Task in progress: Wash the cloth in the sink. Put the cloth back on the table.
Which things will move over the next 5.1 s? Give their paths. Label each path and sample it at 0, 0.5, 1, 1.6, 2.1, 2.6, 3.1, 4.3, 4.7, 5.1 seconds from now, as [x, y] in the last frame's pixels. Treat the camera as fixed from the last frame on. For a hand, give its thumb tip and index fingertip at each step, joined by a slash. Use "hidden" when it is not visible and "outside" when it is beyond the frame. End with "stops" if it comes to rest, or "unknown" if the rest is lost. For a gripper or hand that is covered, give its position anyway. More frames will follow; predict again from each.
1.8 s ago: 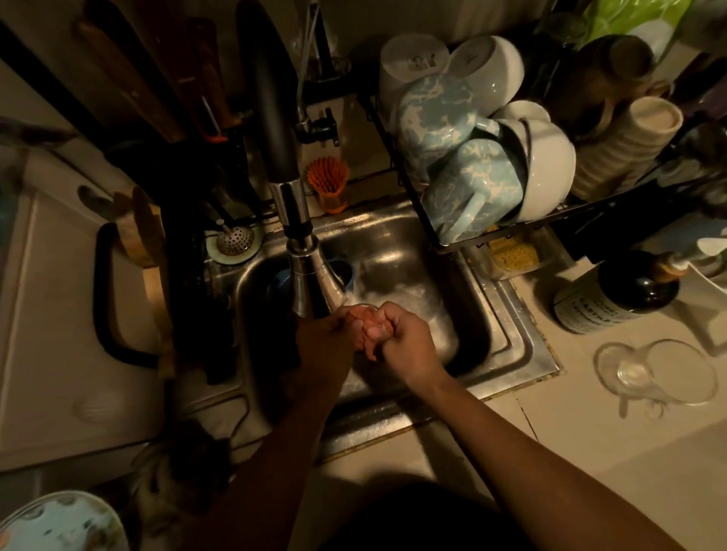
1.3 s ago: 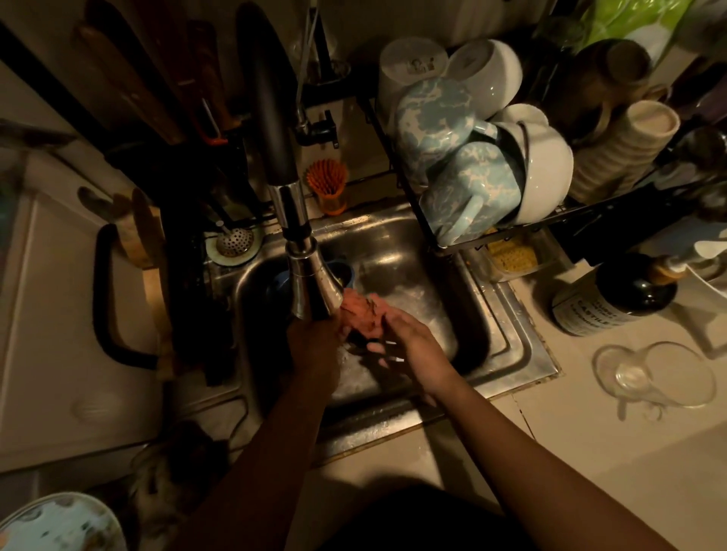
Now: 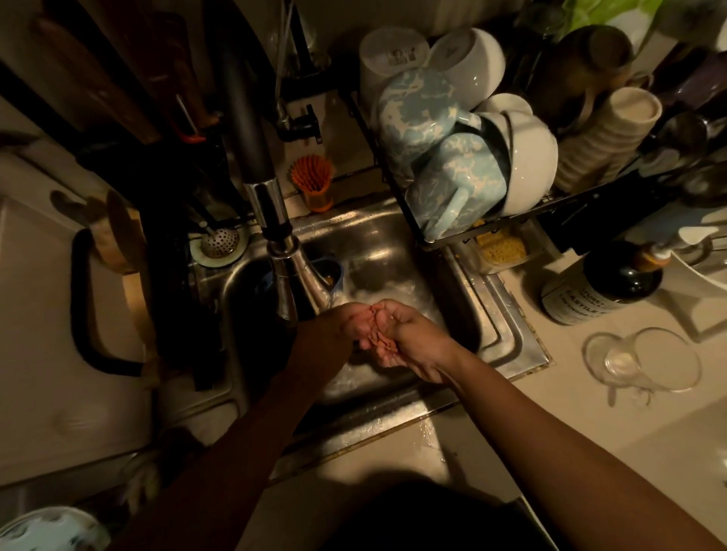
orange-red cloth: [381, 335] [353, 324] [352, 315] [357, 337] [359, 332] [356, 336] [356, 328] [359, 328] [486, 370] outside
left hand: [352, 313]/[367, 306] [348, 310]/[332, 309] [354, 314]/[355, 303] [350, 322]/[354, 324] [348, 318]/[348, 314] [345, 316]/[344, 328] [350, 315]/[345, 317] [350, 330]/[349, 303] [481, 372]/[474, 324] outside
right hand: [371, 313]/[358, 321] [359, 307]/[353, 308] [366, 301]/[351, 318] [366, 340]/[356, 336] [362, 331]/[347, 314] [351, 331]/[352, 321] [362, 322]/[368, 325] [370, 322]/[358, 314] [512, 324]/[486, 337] outside

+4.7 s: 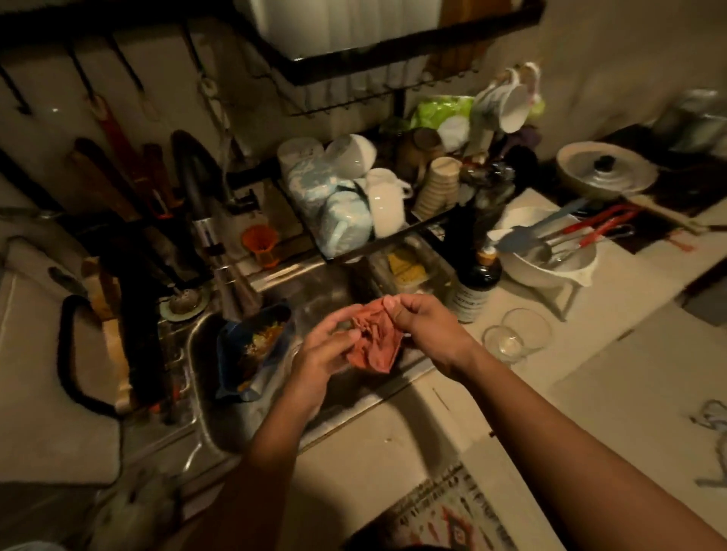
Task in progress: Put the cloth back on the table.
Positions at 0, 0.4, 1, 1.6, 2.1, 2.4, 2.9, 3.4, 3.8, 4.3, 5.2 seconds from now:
orange-red cloth: [374, 337] [628, 406] outside hidden hidden hidden hidden hidden hidden hidden hidden
left hand: [363, 333]/[363, 309] [610, 415]/[603, 377] outside unknown
right hand: [383, 300]/[374, 317] [648, 359]/[641, 356] outside unknown

